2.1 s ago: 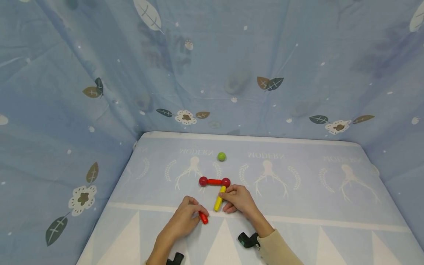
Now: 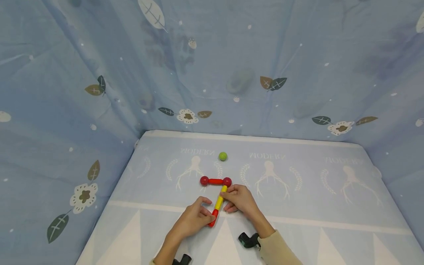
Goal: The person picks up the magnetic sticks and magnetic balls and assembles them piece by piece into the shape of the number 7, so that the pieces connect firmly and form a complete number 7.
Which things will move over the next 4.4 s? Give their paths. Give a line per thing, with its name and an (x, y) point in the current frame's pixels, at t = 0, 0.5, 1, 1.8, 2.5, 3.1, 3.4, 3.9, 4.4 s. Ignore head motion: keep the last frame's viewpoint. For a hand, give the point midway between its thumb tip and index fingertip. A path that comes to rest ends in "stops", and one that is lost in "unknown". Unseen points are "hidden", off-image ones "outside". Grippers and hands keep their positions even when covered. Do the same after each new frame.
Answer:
green magnetic ball: (223, 156) (223, 156) (223, 156) (223, 156) (223, 156) (217, 163) (209, 178) (203, 201) (203, 220)
left hand: (212, 211) (213, 212) (209, 178) (221, 155) (221, 157) (216, 164) (208, 180) (203, 204) (202, 224)

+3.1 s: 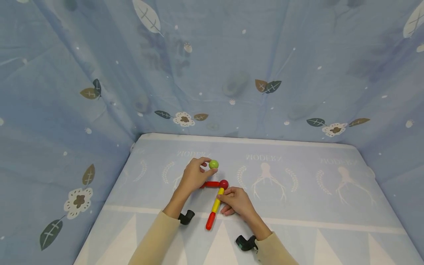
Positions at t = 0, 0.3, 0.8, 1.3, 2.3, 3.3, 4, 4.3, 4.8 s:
green magnetic ball: (213, 165) (206, 180) (200, 204) (200, 223) (203, 234) (204, 234) (204, 234) (204, 234) (212, 231)
left hand: (212, 166) (205, 182) (200, 206) (199, 227) (201, 239) (199, 224) (203, 182) (204, 183) (208, 180)

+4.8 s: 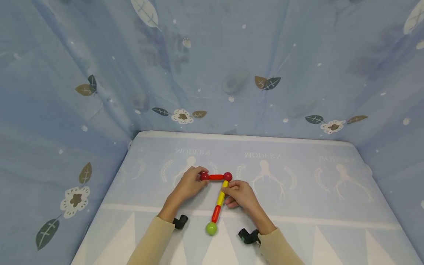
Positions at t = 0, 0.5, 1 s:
red magnetic stick: (216, 214) (230, 193) (232, 189)
green magnetic ball: (211, 229) (226, 207) (228, 201)
yellow magnetic stick: (223, 193) (235, 175) (237, 173)
red magnetic stick: (216, 177) (228, 161) (232, 159)
red magnetic ball: (204, 176) (217, 160) (221, 158)
red magnetic ball: (228, 177) (239, 161) (242, 159)
left hand: (207, 178) (218, 161) (221, 158)
right hand: (222, 190) (234, 172) (237, 170)

